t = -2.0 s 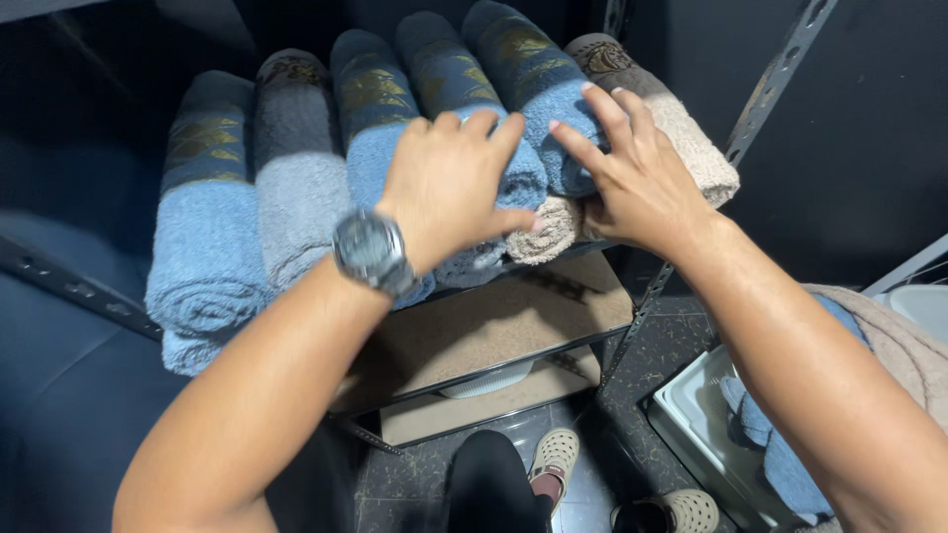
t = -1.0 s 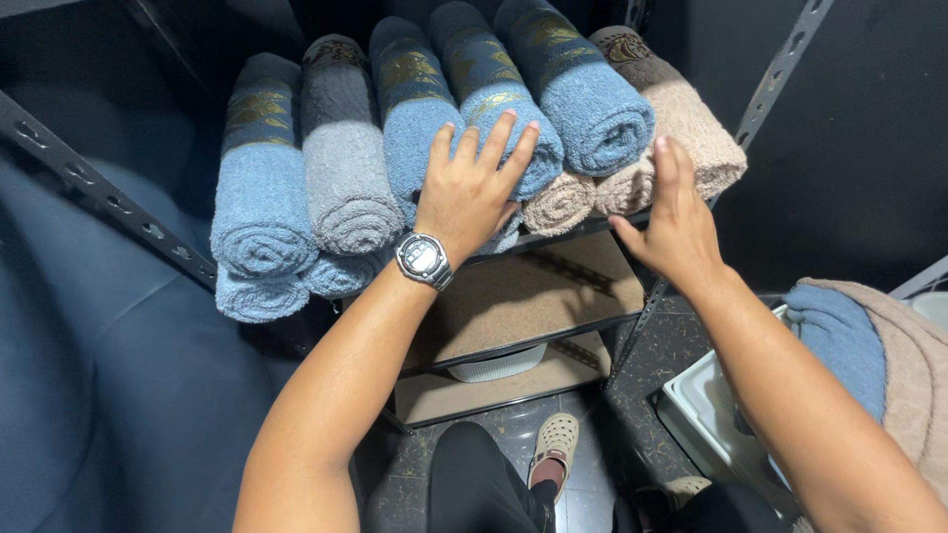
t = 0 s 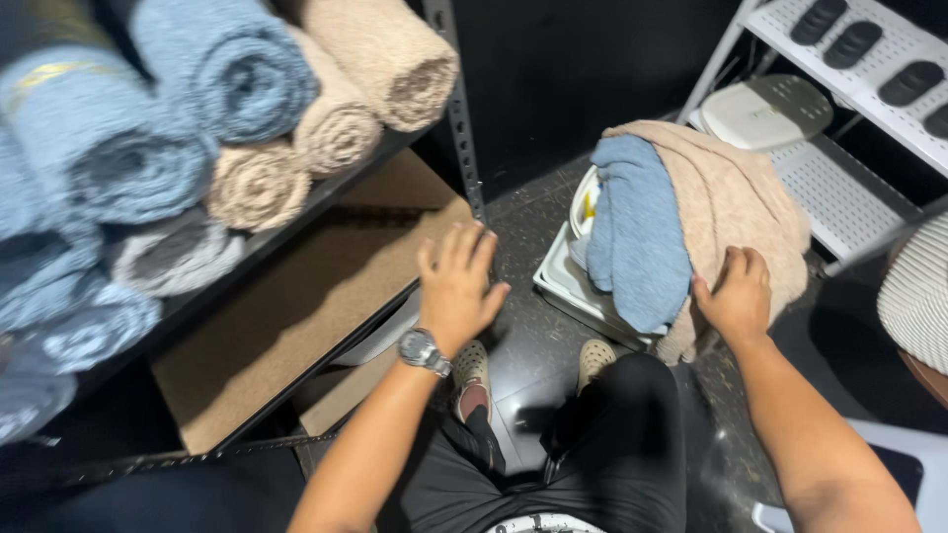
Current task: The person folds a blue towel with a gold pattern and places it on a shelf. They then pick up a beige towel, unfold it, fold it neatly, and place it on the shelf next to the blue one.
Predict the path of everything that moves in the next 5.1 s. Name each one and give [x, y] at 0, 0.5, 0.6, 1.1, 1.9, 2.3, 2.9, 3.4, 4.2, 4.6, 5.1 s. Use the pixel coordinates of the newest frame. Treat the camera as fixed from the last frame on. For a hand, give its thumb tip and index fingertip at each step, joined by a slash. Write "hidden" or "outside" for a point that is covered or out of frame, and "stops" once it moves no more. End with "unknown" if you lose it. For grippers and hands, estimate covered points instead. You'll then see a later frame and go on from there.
beige towel with brown patterned border: [733, 215] [729, 231] [732, 230] [718, 235] [675, 241] [637, 280] [666, 271] [523, 342] [505, 435] [502, 451] [510, 399]
left hand: [508, 293]/[493, 244] [658, 337]/[643, 290] [674, 329]/[657, 286] [646, 270]/[639, 272] [556, 288]/[566, 282] [433, 426]/[473, 349] [503, 380]/[500, 380] [498, 366]/[504, 338] [527, 472]/[476, 391] [494, 431]/[505, 433] [335, 318]/[349, 300]
right hand: [697, 287]/[731, 257] [765, 255]/[792, 255] [772, 252]/[792, 258] [629, 317]/[628, 316] [644, 328]/[717, 307] [754, 326]/[733, 347] [724, 339]/[740, 331] [556, 470]/[506, 456] [530, 407]/[517, 409] [503, 431]/[512, 414] [718, 306]/[722, 295]

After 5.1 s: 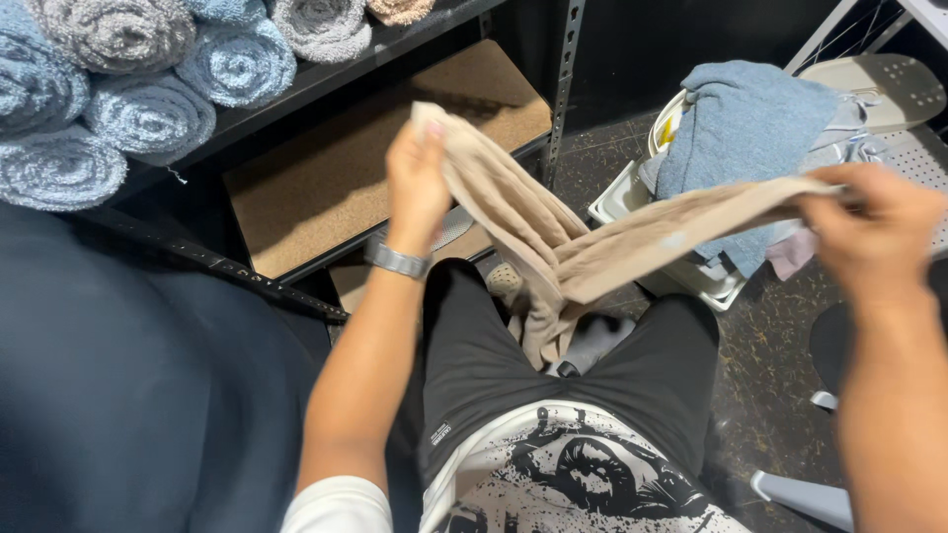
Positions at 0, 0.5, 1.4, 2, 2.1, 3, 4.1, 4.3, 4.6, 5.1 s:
beige towel with brown patterned border: [570, 266] [636, 252] [583, 277] [575, 292] [569, 297] [410, 226] [618, 256] [634, 268] [675, 290] [714, 282]
left hand: [436, 134]/[449, 125] [439, 112]/[442, 88] [597, 190]/[609, 174] [602, 225]/[599, 196] [593, 210]/[598, 192] [235, 55]/[234, 92] [385, 135]/[396, 130] [421, 137]/[420, 126] [485, 149]/[485, 139] [532, 80]/[537, 75]
right hand: [806, 201]/[816, 188] [847, 173]/[944, 148] [595, 235]/[631, 187] [595, 225]/[622, 198] [588, 218]/[619, 201] [546, 335]/[555, 325] [910, 271]/[916, 264] unknown

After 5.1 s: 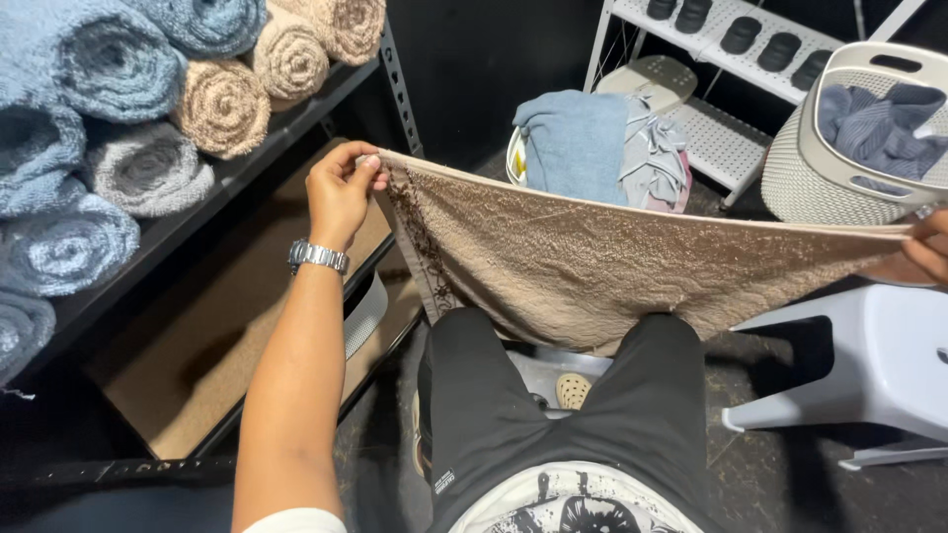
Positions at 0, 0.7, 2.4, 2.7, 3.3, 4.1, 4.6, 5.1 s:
beige towel with brown patterned border: [600, 269] [570, 266] [597, 212] [595, 212] [636, 373] [569, 299] [550, 277] [529, 232]
left hand: [379, 162]/[382, 157] [387, 161]/[388, 157] [323, 117]/[318, 112] [300, 113]/[296, 103] [390, 124]/[372, 109] [576, 189]/[575, 133] [569, 140]/[560, 116] [465, 67]/[461, 60]
right hand: [892, 235]/[897, 230] [822, 325]/[851, 307] unknown

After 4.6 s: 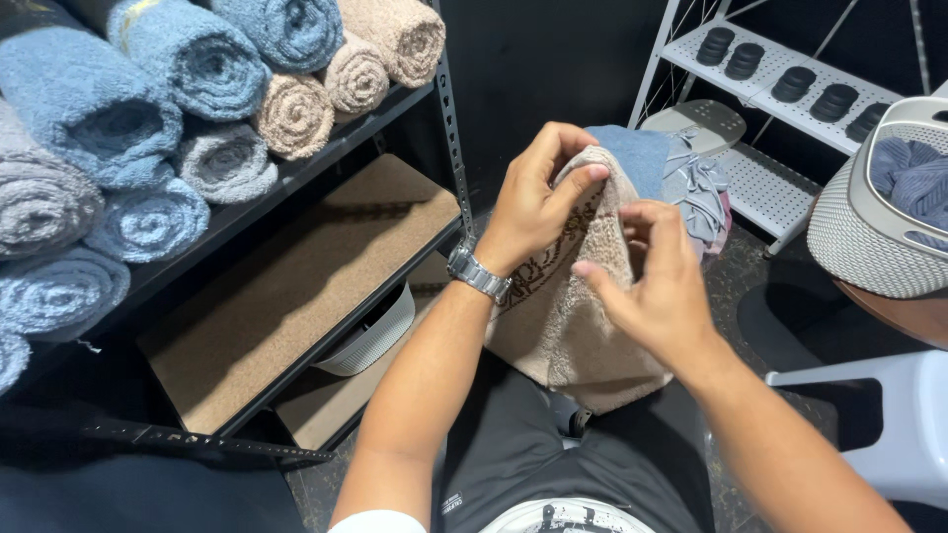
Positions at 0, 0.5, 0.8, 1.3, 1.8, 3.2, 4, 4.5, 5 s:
beige towel with brown patterned border: [578, 303] [560, 259] [563, 255] [572, 266] [571, 270] [558, 239] [561, 390] [555, 391] [550, 393]
left hand: [607, 174]/[600, 151] [514, 101]/[511, 94] [486, 119]/[480, 110] [463, 181]/[465, 158] [472, 145]/[472, 124] [474, 161]/[478, 146] [454, 483]/[457, 467] [457, 498]/[453, 464] [454, 489]/[459, 474]
right hand: [589, 264]/[626, 227] [597, 365]/[627, 356] [677, 326]/[694, 308] [725, 244]/[719, 236] [696, 327]/[690, 332] [705, 210]/[704, 212] [686, 484]/[678, 478] [678, 483]/[672, 473] [683, 459]/[679, 453]

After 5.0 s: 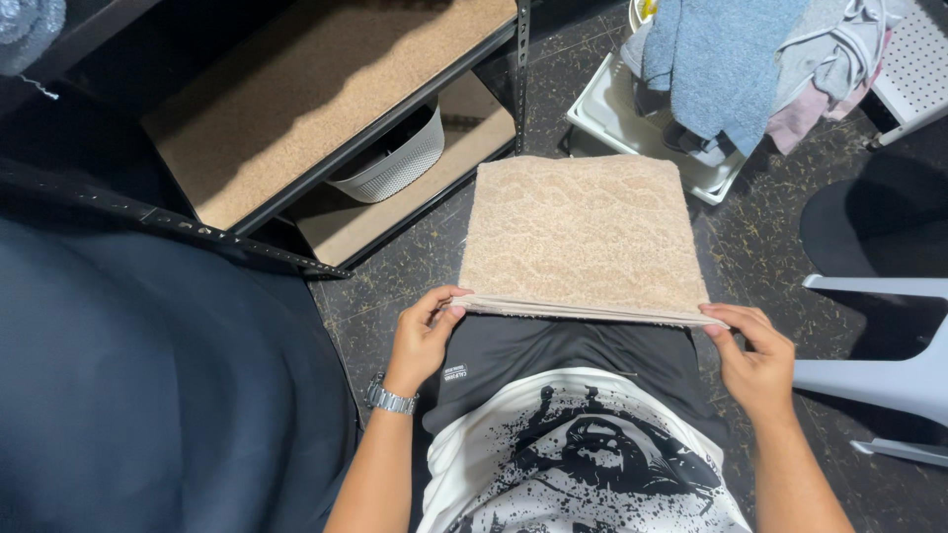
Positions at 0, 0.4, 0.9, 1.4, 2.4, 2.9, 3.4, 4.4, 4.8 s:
beige towel with brown patterned border: [582, 240] [583, 241] [599, 250] [606, 246] [619, 243] [624, 239] [629, 228] [631, 226] [636, 220]
left hand: [460, 316]/[467, 303] [462, 301]/[472, 292] [474, 291]/[477, 302] [491, 284]/[485, 289] [506, 283]/[514, 277] [518, 245]/[510, 258] [541, 264]/[545, 271] [577, 292]/[568, 249] [589, 251]/[566, 239]
right hand: [710, 331]/[707, 324] [704, 336]/[698, 330] [729, 342]/[724, 362] [707, 338]/[706, 356] [713, 357]/[709, 350] [725, 327]/[716, 337] [714, 351]/[674, 312] [675, 303]/[677, 297] [690, 280]/[693, 292]

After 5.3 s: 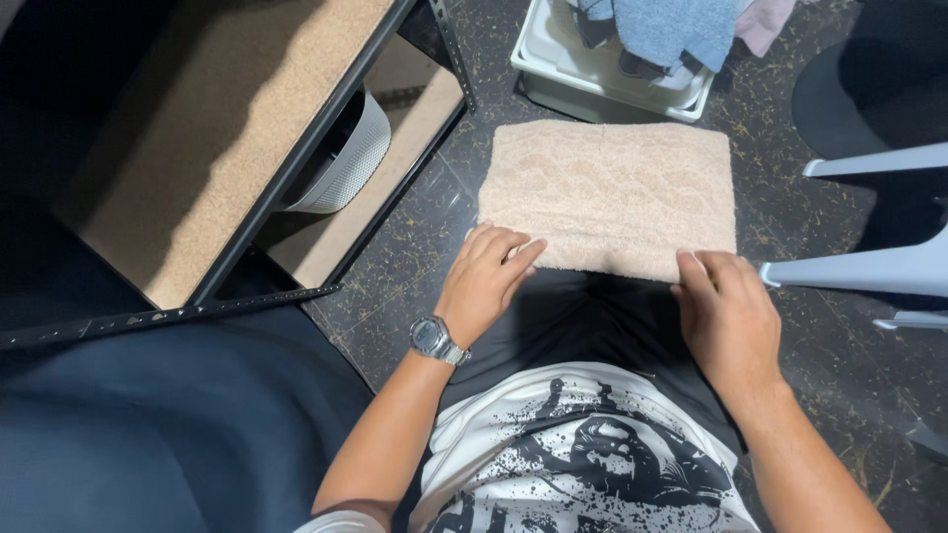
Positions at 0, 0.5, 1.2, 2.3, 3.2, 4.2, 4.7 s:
beige towel with brown patterned border: [607, 200] [624, 188] [703, 212] [796, 260] [741, 270] [735, 246] [736, 257]
left hand: [531, 274]/[543, 251] [584, 261]/[551, 216] [645, 262]/[626, 221] [699, 258]/[732, 228] [662, 288]/[670, 261] [653, 294]/[669, 238] [640, 308]/[653, 263]
right hand: [682, 292]/[686, 263] [700, 255]/[703, 241] [747, 297]/[787, 305] [824, 365]/[857, 377] [752, 372]/[760, 375] [703, 330]/[760, 310] [700, 368]/[761, 347]

